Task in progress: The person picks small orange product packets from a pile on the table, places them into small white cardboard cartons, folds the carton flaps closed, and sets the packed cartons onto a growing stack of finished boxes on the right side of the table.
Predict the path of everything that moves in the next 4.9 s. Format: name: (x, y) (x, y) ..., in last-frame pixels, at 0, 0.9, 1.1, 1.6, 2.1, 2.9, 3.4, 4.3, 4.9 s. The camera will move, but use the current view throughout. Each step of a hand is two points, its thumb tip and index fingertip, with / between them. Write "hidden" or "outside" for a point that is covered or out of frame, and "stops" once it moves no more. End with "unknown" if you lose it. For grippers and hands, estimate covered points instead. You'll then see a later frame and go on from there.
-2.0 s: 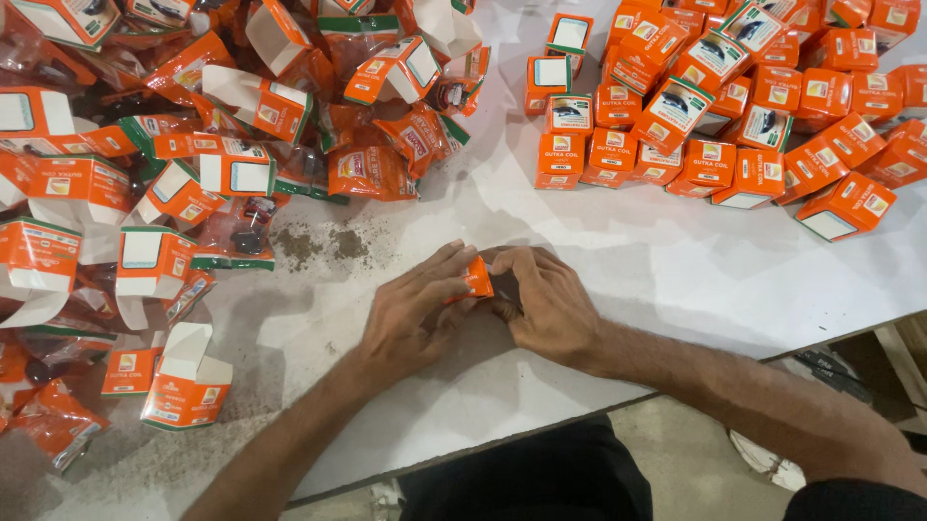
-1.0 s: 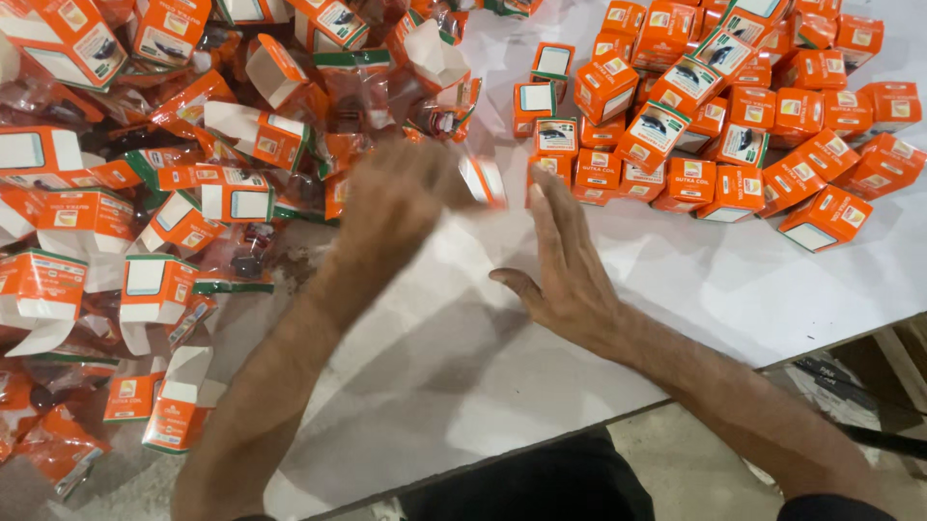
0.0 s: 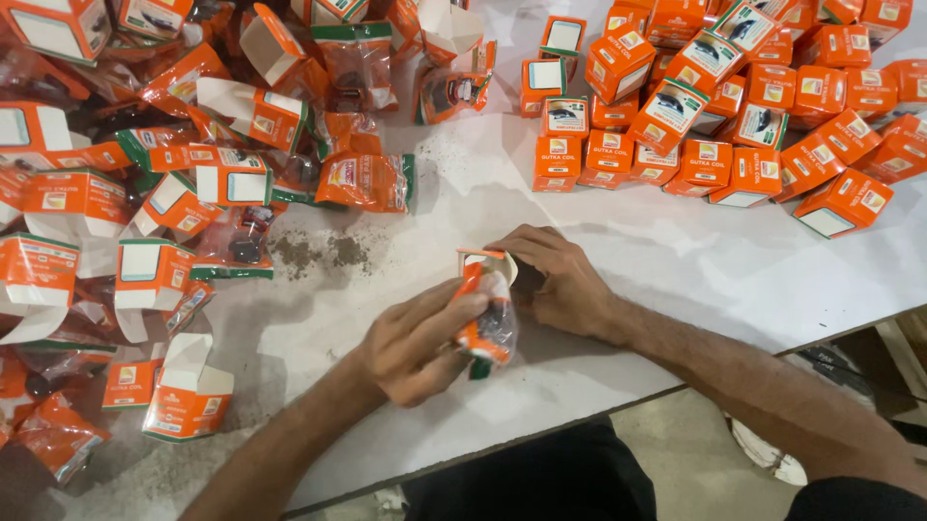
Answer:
small orange carton: (488, 269) (481, 265) (479, 267) (484, 271) (495, 273) (650, 79) stops
orange plastic packet: (487, 318) (482, 259) (474, 260) hidden hidden hidden hidden hidden hidden
small orange carton: hidden hidden (193, 131) (193, 131) (193, 131) (221, 127) (491, 239) (482, 258) (481, 260)
orange plastic packet: (364, 181) (364, 181) (364, 181) (364, 181) (364, 181) (364, 181) (376, 171) (492, 265) (487, 261)
left hand: (470, 324)/(458, 314) (482, 262)/(473, 245) (477, 266)/(472, 256) (473, 267)/(480, 243) (487, 298)/(482, 280) (253, 130)/(194, 105) (415, 221)/(416, 163) (485, 285)/(489, 251) (486, 245)/(475, 249)
right hand: (504, 301)/(490, 252) (495, 301)/(505, 234) (496, 303)/(488, 249) (500, 302)/(499, 267) (498, 298)/(519, 260) (507, 240)/(548, 171) (494, 279)/(497, 217) (502, 294)/(495, 247) (491, 292)/(508, 224)

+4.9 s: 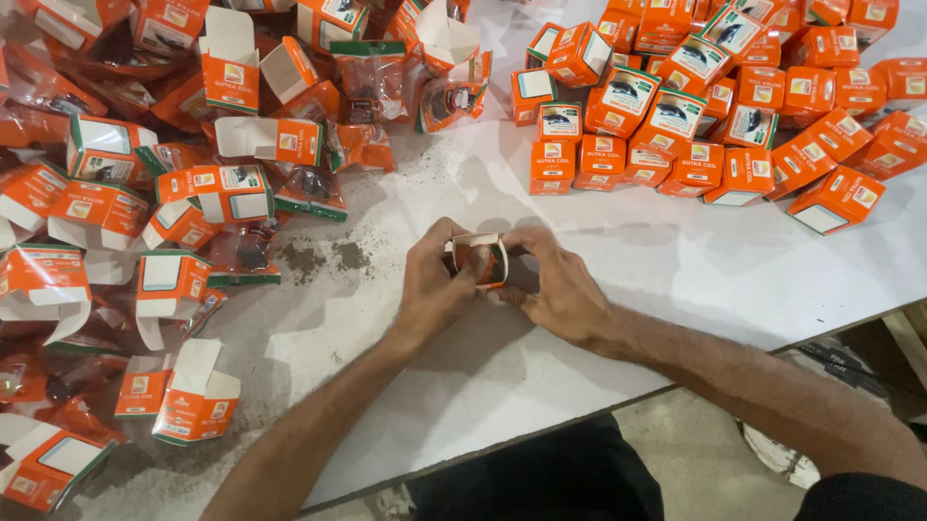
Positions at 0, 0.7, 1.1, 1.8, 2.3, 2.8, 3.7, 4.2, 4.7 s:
small orange carton: (479, 263) (481, 266) (486, 266) (597, 108) (584, 100) stops
small orange carton: (443, 39) (443, 39) (443, 39) (443, 39) (530, 197) (499, 238) (493, 256) (479, 257) (480, 259)
orange plastic packet: (453, 97) (453, 97) (453, 97) (453, 97) (453, 97) (487, 125) (490, 252) (483, 260) hidden
left hand: (484, 248)/(474, 252) (469, 273)/(476, 242) (482, 286)/(475, 271) (431, 120)/(433, 89) (485, 205)/(498, 191) (470, 141)/(479, 107) (476, 260)/(481, 235) (478, 246)/(483, 236) (475, 253)/(474, 247)
right hand: (490, 294)/(504, 228) (497, 294)/(497, 259) (496, 292)/(513, 255) (537, 200)/(576, 148) (517, 237)/(560, 154) (501, 272)/(504, 212) (492, 293)/(487, 231) (493, 290)/(498, 234) (498, 288)/(495, 253)

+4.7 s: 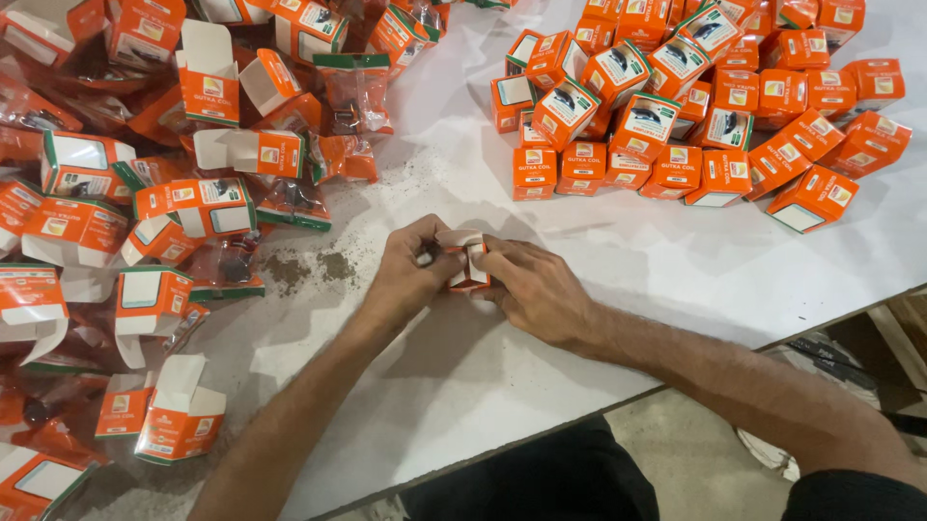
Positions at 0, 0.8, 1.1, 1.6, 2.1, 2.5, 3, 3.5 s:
small orange carton: (466, 265) (472, 267) (499, 176) (502, 161) stops
small orange carton: (253, 152) (253, 152) (255, 152) (439, 262) (441, 275) (455, 277) (439, 274) (432, 269)
orange plastic packet: (293, 203) (293, 203) (294, 206) (296, 213) (347, 228) (439, 274) (441, 276) (429, 267)
left hand: (461, 259)/(460, 253) (467, 308)/(459, 291) (297, 175)/(268, 153) (350, 224)/(340, 193) (363, 252)/(342, 242) (439, 296)/(438, 264) (438, 280)/(426, 250) (428, 277)/(433, 263)
right hand: (485, 294)/(480, 258) (482, 294)/(472, 229) (499, 200)/(510, 148) (453, 295)/(449, 236) (458, 305)/(453, 249) (483, 297)/(453, 254) (465, 306)/(456, 253) (472, 301)/(441, 258)

